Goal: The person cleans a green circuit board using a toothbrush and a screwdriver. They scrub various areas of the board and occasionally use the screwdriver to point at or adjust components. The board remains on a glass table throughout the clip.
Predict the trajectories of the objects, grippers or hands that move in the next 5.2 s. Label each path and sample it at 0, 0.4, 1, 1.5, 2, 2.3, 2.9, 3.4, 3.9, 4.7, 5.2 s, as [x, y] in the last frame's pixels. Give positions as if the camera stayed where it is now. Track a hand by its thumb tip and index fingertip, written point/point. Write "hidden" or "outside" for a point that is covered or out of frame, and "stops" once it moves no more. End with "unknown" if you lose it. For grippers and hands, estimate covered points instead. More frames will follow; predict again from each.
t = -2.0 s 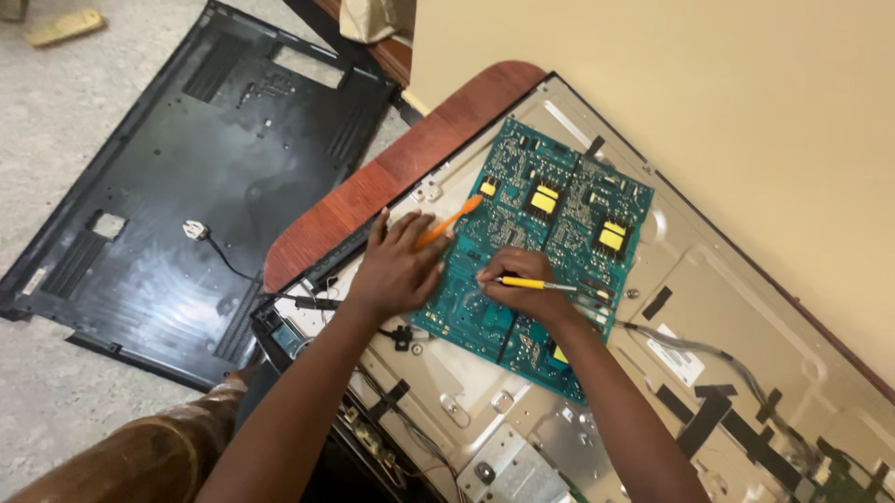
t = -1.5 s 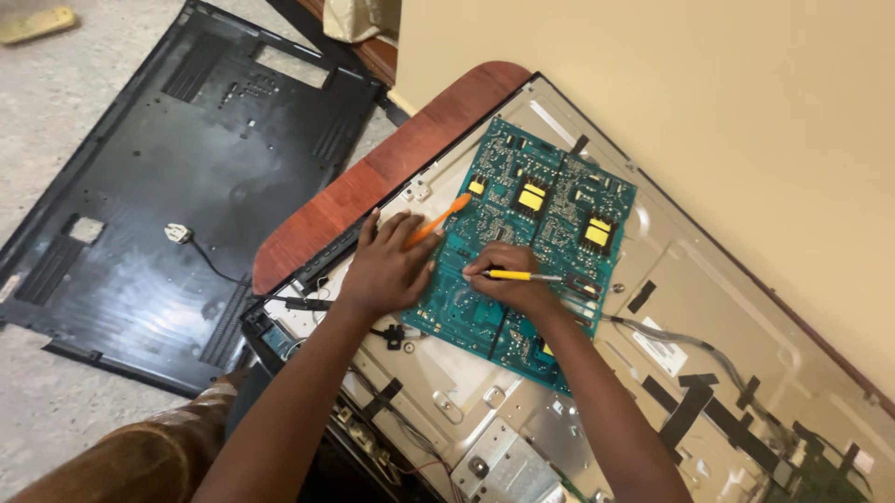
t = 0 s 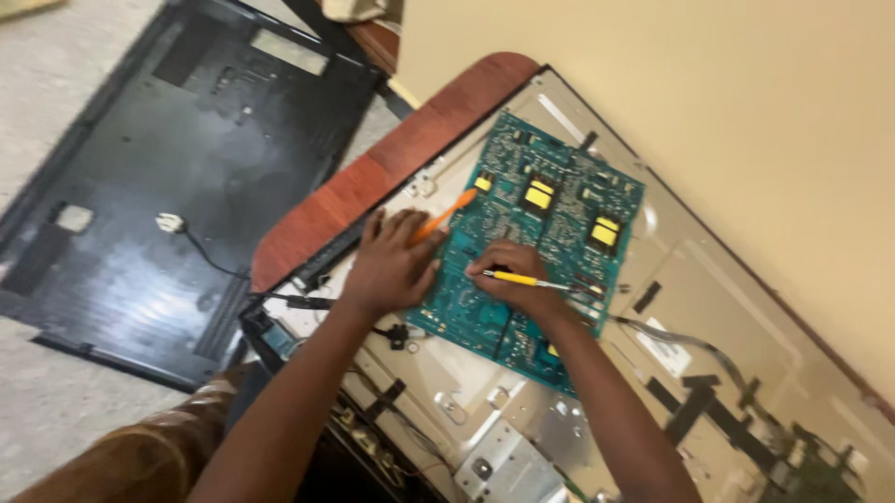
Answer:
orange toothbrush: [438, 221] [438, 221] [438, 219] [445, 225] [438, 221] [444, 223] [444, 223] [460, 252] [438, 285] [440, 240] [466, 237]
yellow-handled screwdriver: [523, 281] [528, 284] [526, 278] [535, 281] [529, 284] [530, 285] [533, 335] [488, 354] [488, 349] [518, 335] [529, 316]
left hand: [438, 272]/[445, 233] [441, 268]/[449, 233] [441, 268]/[447, 232] [437, 267]/[449, 233] [438, 268]/[447, 233] [440, 269]/[447, 234] [435, 266]/[448, 232] [419, 272]/[450, 246] [400, 342]/[416, 301] [420, 270]/[422, 233] [450, 264]/[450, 223]
right hand: [479, 287]/[479, 280] [479, 286]/[482, 279] [476, 283]/[481, 278] [477, 283]/[484, 278] [478, 286]/[483, 282] [477, 286]/[482, 283] [514, 296]/[514, 284] [491, 320]/[497, 315] [491, 322]/[497, 319] [505, 316]/[514, 305] [499, 290]/[491, 283]

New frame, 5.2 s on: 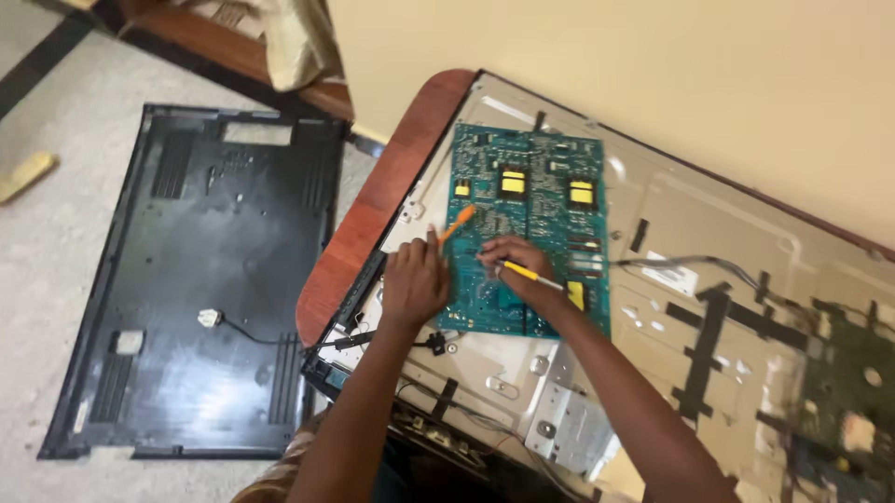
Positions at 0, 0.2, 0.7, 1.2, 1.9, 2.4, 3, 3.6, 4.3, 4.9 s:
orange toothbrush: [446, 233] [444, 228] [430, 222] [432, 225] [446, 237] stops
yellow-handled screwdriver: [527, 274] [528, 267] [519, 247] [520, 248] [515, 243] [515, 242] [514, 241] [512, 241] [517, 240] [517, 235]
left hand: [443, 261]/[428, 228] [442, 259]/[429, 223] [439, 253]/[413, 217] [439, 255]/[419, 220] [427, 262]/[439, 228] stops
right hand: [493, 264]/[484, 261] [486, 270]/[490, 265] [479, 265]/[480, 260] [479, 265]/[483, 259] [473, 259]/[476, 254] stops

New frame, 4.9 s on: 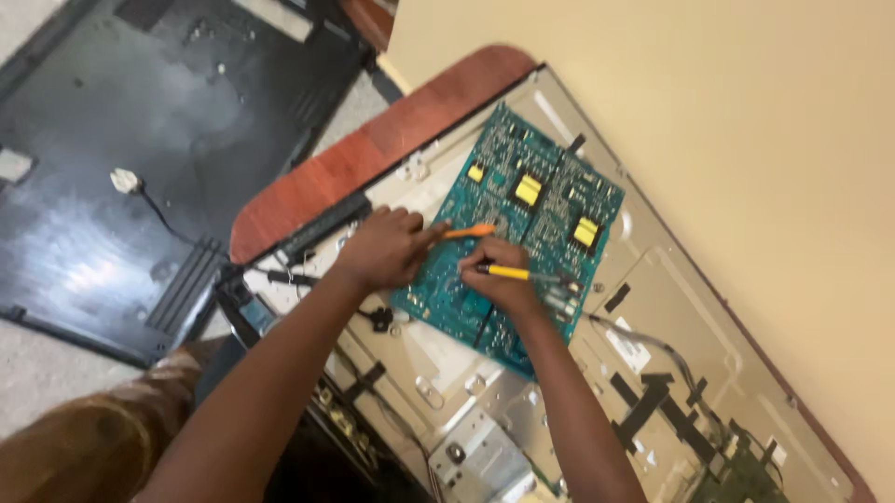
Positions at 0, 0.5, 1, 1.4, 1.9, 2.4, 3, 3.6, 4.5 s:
orange toothbrush: [452, 235] [453, 239] [450, 240] [449, 237] [449, 250] [421, 275] [413, 287] [425, 227] [453, 211]
yellow-handled screwdriver: [517, 274] [512, 274] [513, 273] [514, 294] [530, 272] [537, 265] [533, 267] [525, 260] [521, 274]
left hand: [421, 257]/[447, 228] [421, 257]/[447, 229] [418, 258]/[442, 232] [418, 256]/[442, 227] [426, 256]/[456, 231] [387, 285]/[417, 256] [377, 323]/[406, 269] [401, 252]/[416, 215] [424, 238]/[444, 199]
right hand: [462, 270]/[466, 267] [459, 267]/[465, 264] [459, 268]/[464, 266] [472, 272]/[467, 263] [486, 257]/[487, 253] [493, 257]/[495, 257] [490, 257]/[491, 259] [485, 256]/[488, 256] [475, 267]/[474, 266]

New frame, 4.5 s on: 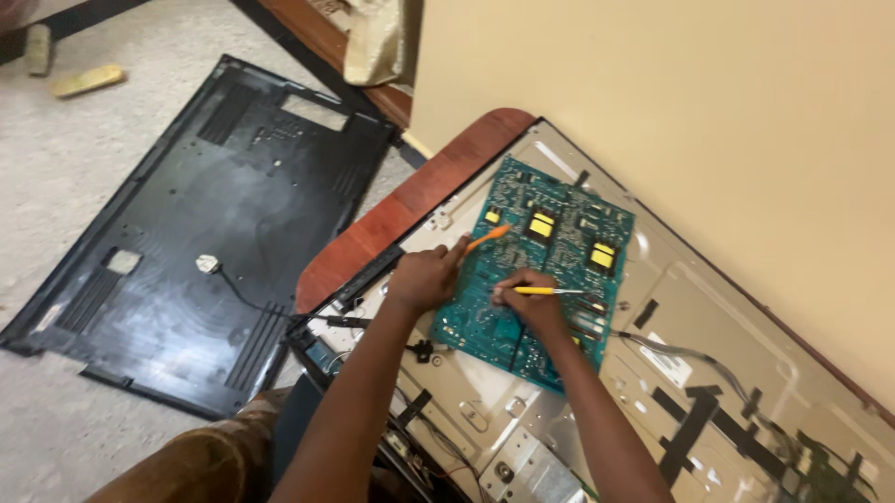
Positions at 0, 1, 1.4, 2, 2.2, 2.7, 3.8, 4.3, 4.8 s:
yellow-handled screwdriver: [541, 291] [530, 294] [527, 294] [531, 295] [525, 294] [524, 294] [522, 294] [520, 294] [530, 297]
right hand: [500, 289]/[499, 289] [489, 293]/[491, 291] [485, 295]/[490, 292] stops

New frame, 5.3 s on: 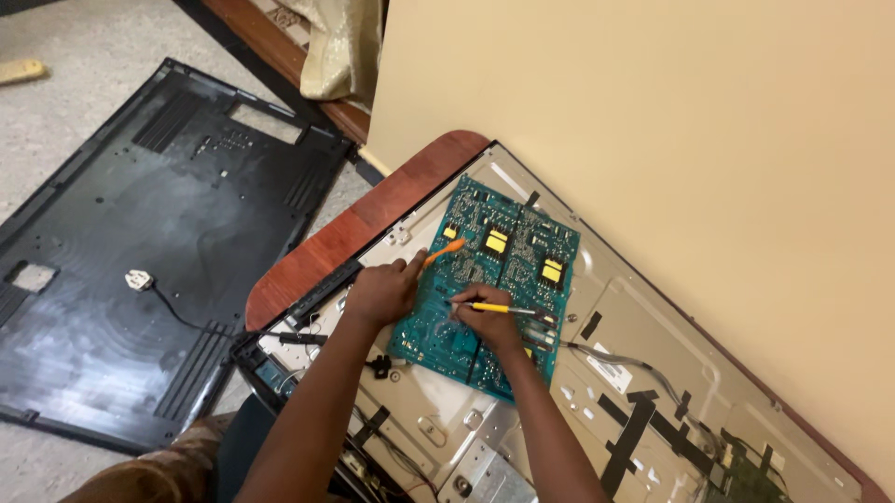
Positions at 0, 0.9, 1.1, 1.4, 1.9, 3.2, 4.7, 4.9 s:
orange toothbrush: [434, 257] [437, 251] [441, 254] [437, 255] [438, 254] [421, 327] [418, 275] [418, 276]
yellow-handled screwdriver: [496, 307] [495, 310] [495, 312] [494, 315] [487, 327] [512, 321] [494, 308] [497, 311]
left hand: [413, 281]/[426, 249] [416, 281]/[428, 248] [418, 281]/[428, 248] [417, 279]/[428, 247] [418, 278]/[430, 247] [402, 351]/[417, 312] [419, 303]/[409, 264] [418, 302]/[408, 262]
right hand: [461, 309]/[458, 304] [458, 312]/[458, 309] [454, 311]/[455, 307] [455, 312]/[454, 307] [453, 318]/[453, 312] [478, 298]/[482, 293] [456, 311]/[456, 307] [455, 314]/[456, 310]

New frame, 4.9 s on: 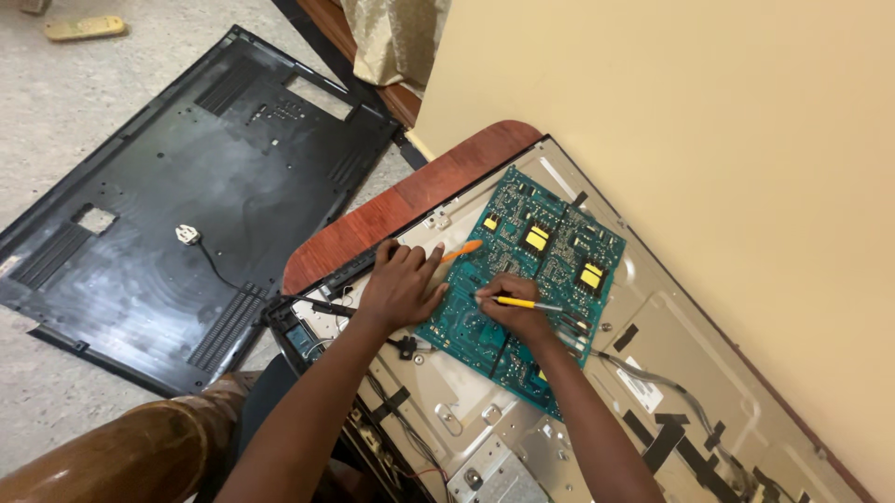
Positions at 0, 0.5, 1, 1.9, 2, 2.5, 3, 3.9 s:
orange toothbrush: [446, 258] [448, 260] [446, 263] [447, 264] [443, 259] [447, 266] [448, 267] [443, 313]
yellow-handled screwdriver: [522, 303] [517, 305] [522, 308] [521, 306] [517, 302] [524, 305] [528, 309] [531, 360]
left hand: [443, 284]/[438, 244] [444, 289]/[438, 249] [442, 287]/[436, 247] [441, 289]/[437, 250] [441, 287]/[437, 249] [443, 290]/[437, 252] [443, 293]/[437, 254] [418, 340]/[436, 306]
right hand: [479, 301]/[481, 297] [477, 301]/[480, 298] [474, 302]/[478, 299] [472, 303]/[476, 300] [474, 302]/[478, 300] [476, 303]/[482, 300] [481, 307]/[487, 305] [508, 325]/[512, 324]

